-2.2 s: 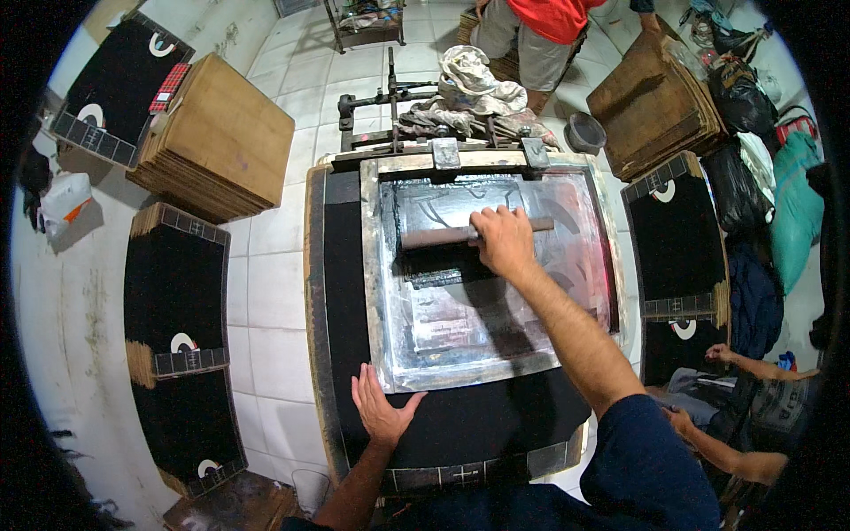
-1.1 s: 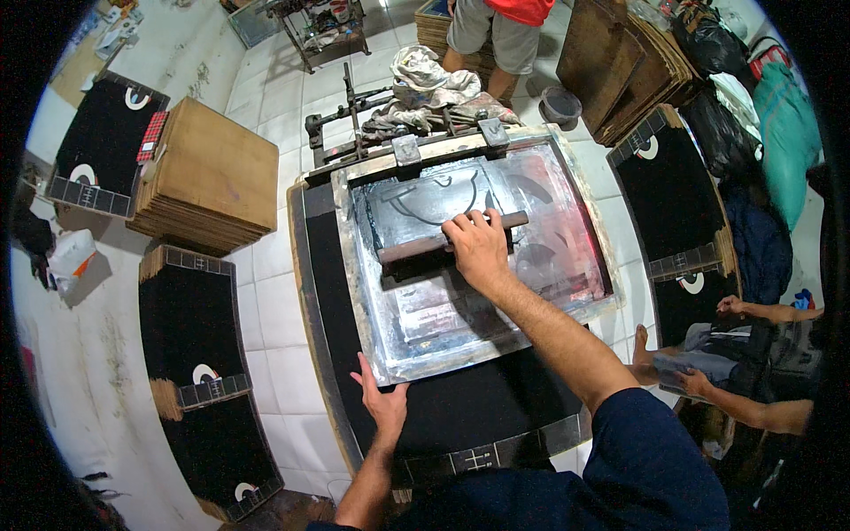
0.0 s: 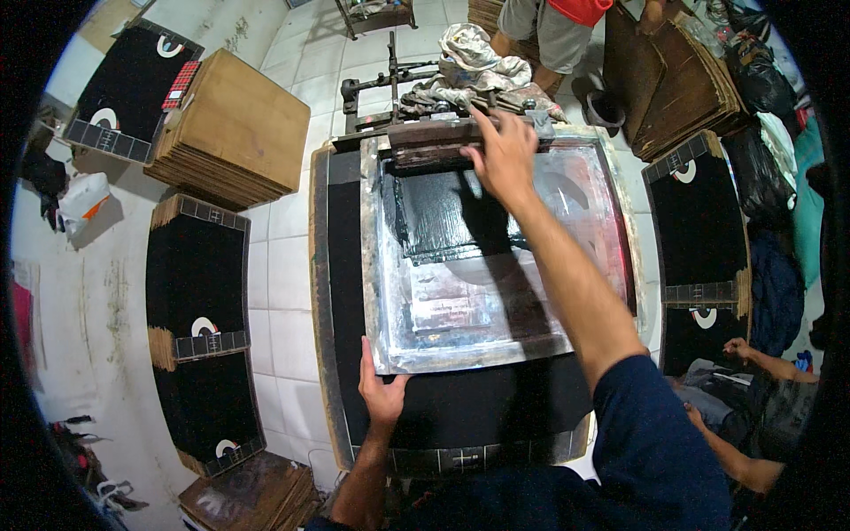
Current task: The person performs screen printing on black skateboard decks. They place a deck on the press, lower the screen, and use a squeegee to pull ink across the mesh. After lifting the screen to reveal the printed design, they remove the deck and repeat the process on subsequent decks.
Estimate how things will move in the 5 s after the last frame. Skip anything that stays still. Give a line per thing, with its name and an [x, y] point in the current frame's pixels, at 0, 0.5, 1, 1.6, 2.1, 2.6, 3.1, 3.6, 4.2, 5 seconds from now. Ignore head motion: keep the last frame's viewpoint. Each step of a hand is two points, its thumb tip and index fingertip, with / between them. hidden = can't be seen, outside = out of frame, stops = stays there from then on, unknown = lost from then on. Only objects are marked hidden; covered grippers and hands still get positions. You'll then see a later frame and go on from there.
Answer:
hinged printing screen frame: [494, 250] [524, 227] [549, 50] [527, 42] [530, 47] [540, 59] [545, 58] [531, 53] [514, 2] [544, 121]
board with black printed fabric: hidden hidden hidden [379, 367] [275, 385] [340, 412] [403, 328] [480, 317] [464, 323] [461, 317]
left hand: [412, 366]/[366, 338] [365, 347]/[283, 299] [369, 433]/[376, 435] [372, 455]/[366, 444] [254, 419]/[256, 426] outside [304, 446]/[301, 450] [342, 433]/[352, 442] [364, 442]/[335, 432] [367, 407]/[327, 386]
right hand: [470, 158]/[477, 120] [521, 276]/[554, 248] outside outside outside outside outside outside outside [559, 16]/[573, 32]

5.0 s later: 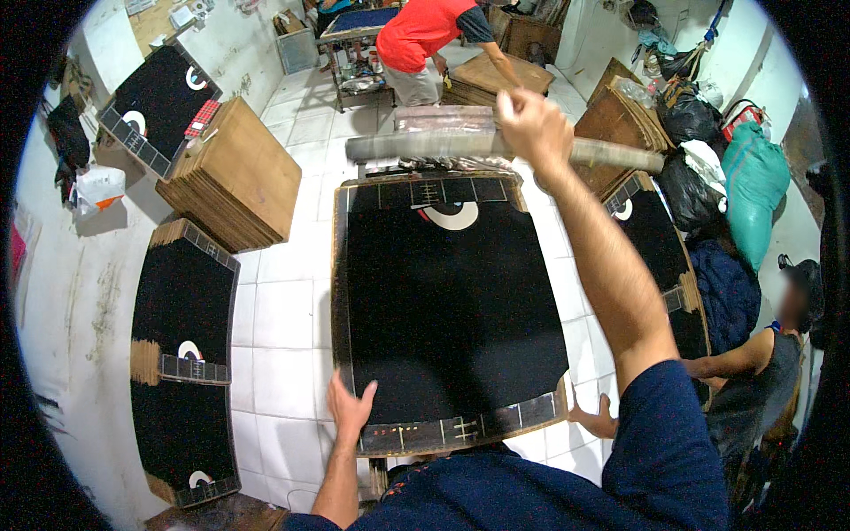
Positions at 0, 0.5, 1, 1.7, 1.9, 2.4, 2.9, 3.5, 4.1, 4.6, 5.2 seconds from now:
wooden squeegee: [445, 119] [445, 119] [452, 168] [454, 188] [447, 169] [467, 213] [474, 206] [471, 204] [450, 177] [456, 171] hidden
hinged printing screen frame: [498, 149] [470, 252] [470, 252] [470, 252] [470, 252] [470, 252] [475, 253] [475, 252] [470, 254] [484, 247] [508, 121]
left hand: [376, 382]/[339, 368] [384, 339]/[381, 347] [422, 357]/[377, 326] [421, 357]/[379, 325] [420, 359]/[379, 327] [420, 352]/[377, 322] [413, 349]/[372, 321] [413, 353]/[373, 325] [415, 350]/[373, 325] [423, 331]/[370, 293] [359, 436]/[365, 438]
right hand: [503, 101]/[510, 107] [469, 247]/[478, 217] [444, 203]/[444, 187] [458, 228]/[454, 215] [450, 198]/[446, 187] [468, 251]/[463, 241] [462, 232]/[458, 222] [464, 238]/[461, 221] [445, 189]/[439, 169] [481, 292]/[491, 269] [504, 75]/[523, 91]

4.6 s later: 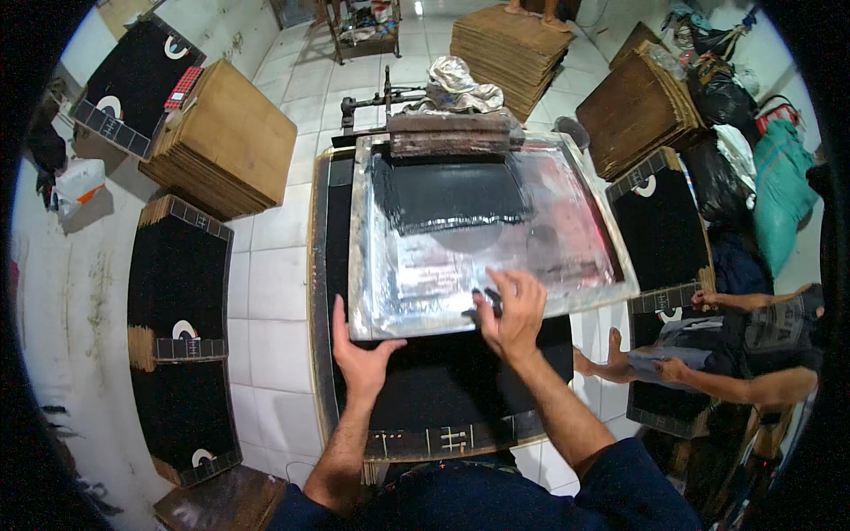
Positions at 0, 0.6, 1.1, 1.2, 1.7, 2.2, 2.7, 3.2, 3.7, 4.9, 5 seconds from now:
hinged printing screen frame: [485, 232] [515, 73] [507, 60] [507, 61] [511, 66] [496, 72] [502, 76] [511, 68] [521, 67] [495, 32] [500, 36]
board with black printed fabric: hidden hidden hidden hidden [286, 351] [334, 381] [373, 330] [394, 300] [448, 311] [441, 300] [443, 299]
left hand: [402, 337]/[338, 290] [346, 423]/[353, 425] [353, 452]/[352, 449] [344, 457]/[342, 457] [242, 386]/[241, 394] [456, 502]/[463, 491] [328, 442]/[303, 448] [301, 444]/[319, 451] [352, 428]/[338, 425] [341, 409]/[309, 403] [341, 408]/[309, 402]
right hand: [477, 293]/[491, 265] outside/[543, 27] outside/[543, 11] outside/[544, 13] outside/[528, 10] outside/[500, 9] [482, 1]/[507, 21] outside outside/[525, 3] outside outside

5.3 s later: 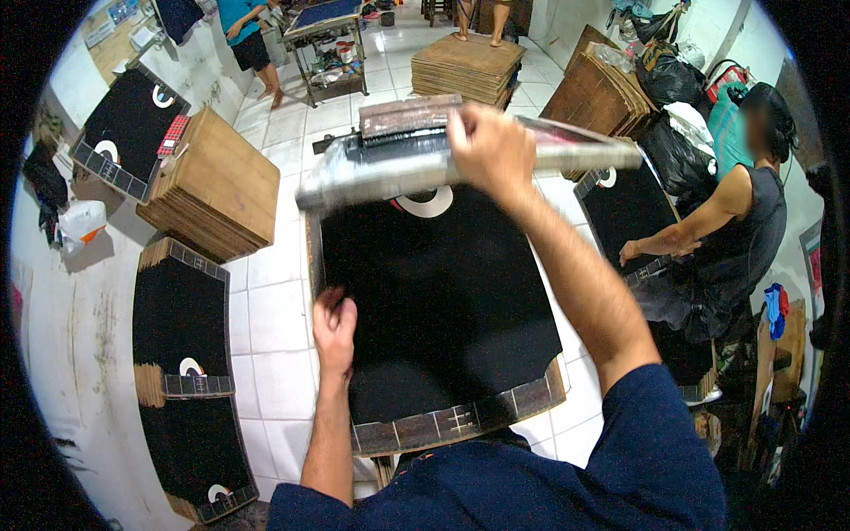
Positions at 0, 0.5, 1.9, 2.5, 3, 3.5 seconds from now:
wooden squeegee: [412, 117] [412, 117] [429, 165] [437, 142] [401, 139] [417, 182]
hinged printing screen frame: [465, 159] [449, 245] stops
left hand: [351, 304]/[335, 290] [376, 339]/[356, 349] [406, 355]/[361, 329] [403, 357]/[356, 331] [409, 356]/[365, 326] [408, 351]/[363, 324]
right hand: [454, 116]/[465, 123] [451, 221]/[455, 193] [438, 224]/[430, 217] [428, 195]/[423, 183] [417, 189]/[413, 176] [443, 242]/[438, 230]

